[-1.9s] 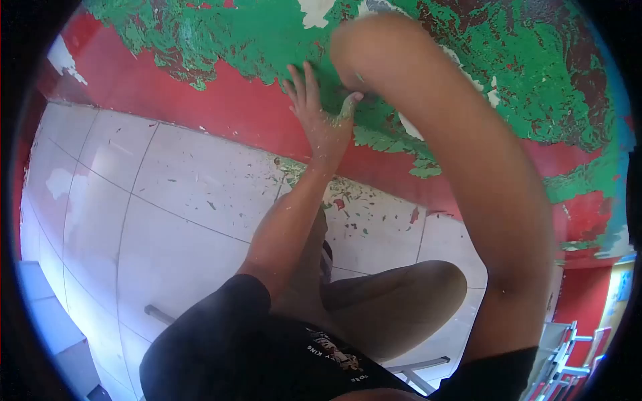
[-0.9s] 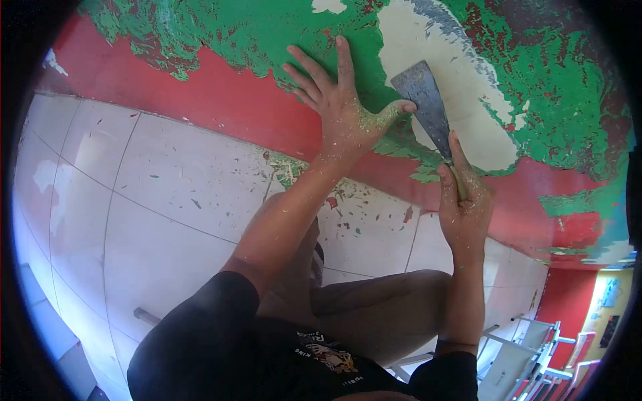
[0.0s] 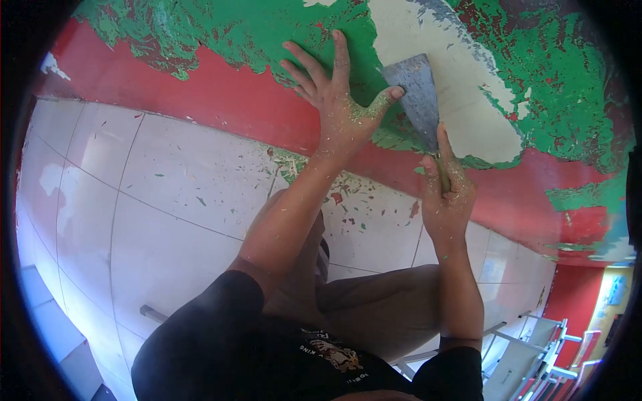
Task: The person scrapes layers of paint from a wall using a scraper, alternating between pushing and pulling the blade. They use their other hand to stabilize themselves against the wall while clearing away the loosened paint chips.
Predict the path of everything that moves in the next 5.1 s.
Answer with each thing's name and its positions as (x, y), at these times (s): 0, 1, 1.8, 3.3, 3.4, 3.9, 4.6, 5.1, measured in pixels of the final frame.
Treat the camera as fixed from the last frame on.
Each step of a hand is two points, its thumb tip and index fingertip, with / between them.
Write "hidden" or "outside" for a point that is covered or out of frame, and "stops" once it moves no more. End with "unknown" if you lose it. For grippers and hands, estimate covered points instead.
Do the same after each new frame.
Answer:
metal paint scraper with wooden handle: (421, 108) (428, 108) (422, 104) (412, 100) (406, 91) (416, 101) (419, 102) (414, 97)
right hand: (427, 158)/(436, 128) (434, 156)/(443, 133) (429, 157)/(438, 128) (417, 150)/(428, 120) (411, 142)/(421, 113) (420, 155)/(431, 125) (424, 156)/(435, 125) (423, 152)/(435, 118)

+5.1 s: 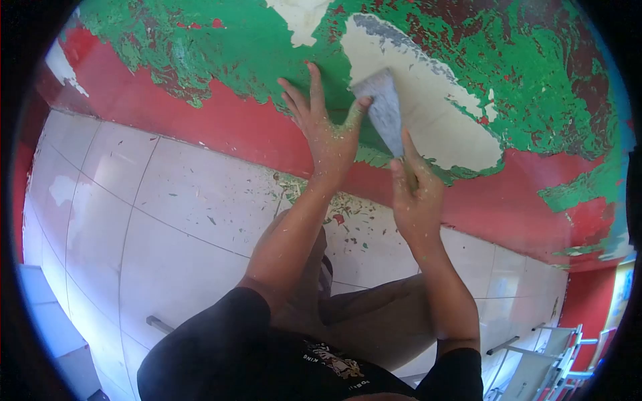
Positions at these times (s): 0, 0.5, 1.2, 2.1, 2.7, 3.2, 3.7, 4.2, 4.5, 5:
metal paint scraper with wooden handle: (385, 114) (384, 114) (384, 112) (385, 111) (382, 111) (379, 110) (376, 136) (370, 145) (414, 122) (383, 157)
left hand: (370, 99)/(306, 64) (372, 105)/(314, 65) (383, 108)/(306, 54) unknown
right hand: (396, 160)/(406, 130) (393, 159)/(403, 130) (390, 157)/(403, 127) (388, 156)/(402, 123) (387, 156)/(401, 126) (386, 151)/(399, 119) (392, 178)/(397, 145) (395, 194)/(395, 167) (415, 194)/(432, 150) (386, 197)/(375, 177)

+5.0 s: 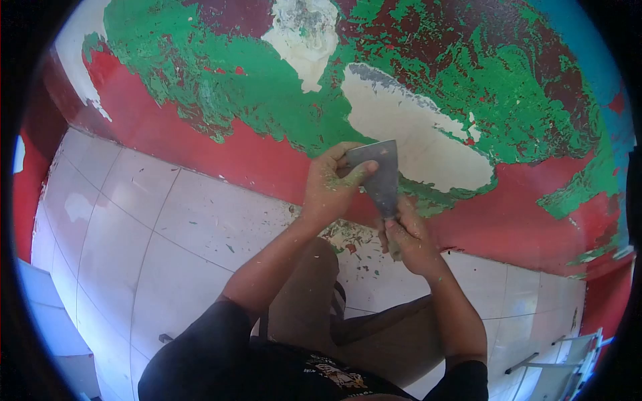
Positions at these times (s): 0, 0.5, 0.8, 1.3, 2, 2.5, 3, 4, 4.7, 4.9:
metal paint scraper with wooden handle: (381, 182) (384, 127) (386, 132) (386, 132) (381, 130) (378, 136) (380, 134) (358, 121) (375, 140) (369, 135)
left hand: (373, 165)/(367, 147) (378, 131)/(290, 89) (372, 126)/(288, 89) (373, 124)/(284, 91) (371, 123)/(290, 90) (366, 122)/(292, 86) (372, 127)/(294, 89) (362, 124)/(299, 90) (365, 125)/(302, 84) (360, 120)/(302, 83)
right hand: (385, 215)/(376, 200) (395, 149)/(404, 141) (393, 157)/(398, 146) (404, 180)/(410, 165) (392, 174)/(398, 157) (390, 182)/(396, 162) (395, 181)/(400, 161) (377, 173)/(384, 154) (378, 190)/(387, 170) (374, 184)/(384, 165)

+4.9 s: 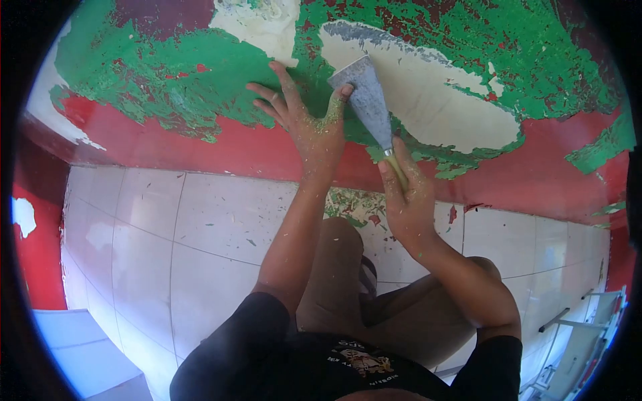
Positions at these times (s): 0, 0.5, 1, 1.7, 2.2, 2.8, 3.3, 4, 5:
metal paint scraper with wooden handle: (369, 105) (370, 106) (370, 106) (370, 110) (359, 100) (366, 110) (365, 108) (354, 101) (349, 100)
left hand: (354, 89)/(274, 61) (360, 98)/(277, 64) (354, 97)/(273, 65) (356, 96)/(270, 56) (352, 91)/(261, 58) (364, 106)/(267, 61) (360, 101)/(273, 58) (355, 94)/(280, 60) (345, 99)/(283, 51)
right hand: (385, 165)/(393, 138) (386, 164)/(394, 136) (391, 164)/(396, 135) (387, 169)/(394, 140) (379, 159)/(385, 133) (384, 171)/(390, 141) (373, 168)/(384, 142) (373, 150)/(382, 125) (360, 158)/(369, 132)

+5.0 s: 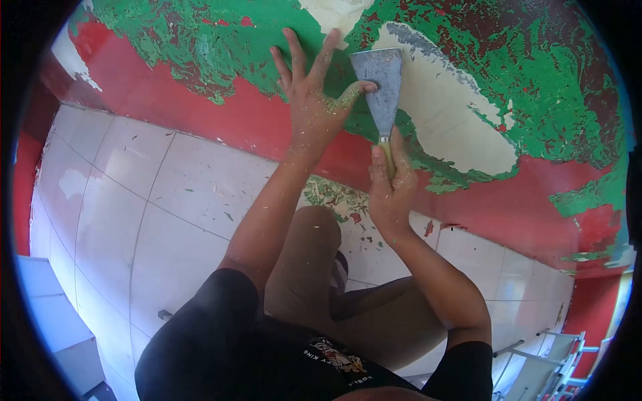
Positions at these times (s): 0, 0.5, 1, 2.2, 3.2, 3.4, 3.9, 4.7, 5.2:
metal paint scraper with wooden handle: (382, 95) (392, 105) (395, 112) (389, 105) (393, 109) (392, 101) (375, 86) (376, 93) (360, 73)
left hand: (377, 94)/(337, 32) (387, 101)/(329, 30) (389, 98)/(329, 31) (383, 91)/(337, 33) (386, 101)/(339, 25) (380, 96)/(335, 28) (369, 88)/(332, 27) (367, 82)/(330, 25) (356, 70)/(331, 26)
right hand: (378, 151)/(389, 130) (384, 158)/(395, 138) (388, 165)/(398, 144) (384, 158)/(397, 134) (384, 153)/(384, 138) (388, 146)/(395, 122) (369, 133)/(389, 104) (368, 138)/(394, 111) (360, 120)/(390, 89)

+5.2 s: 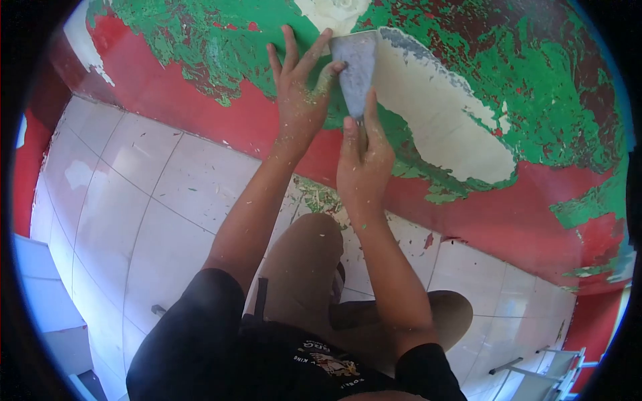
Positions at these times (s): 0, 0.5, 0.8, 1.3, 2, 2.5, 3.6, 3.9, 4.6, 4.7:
metal paint scraper with wooden handle: (355, 76) (377, 102) (373, 88) (374, 101) (373, 102) (360, 79) (349, 71) (343, 79) (339, 76) (340, 72)
left hand: (352, 74)/(330, 32) (369, 93)/(333, 34) (364, 86)/(332, 34) (366, 89)/(334, 36) (369, 92)/(324, 32) (367, 70)/(301, 13) (345, 71)/outside (343, 80)/outside (346, 60)/outside (349, 63)/outside
right hand: (353, 120)/(383, 92) (367, 144)/(386, 122) (366, 132)/(382, 112) (364, 140)/(384, 122) (363, 145)/(381, 121) (346, 117)/(372, 92) (329, 114)/(352, 95) (323, 117)/(346, 100) (318, 112)/(342, 98) (319, 107)/(342, 94)

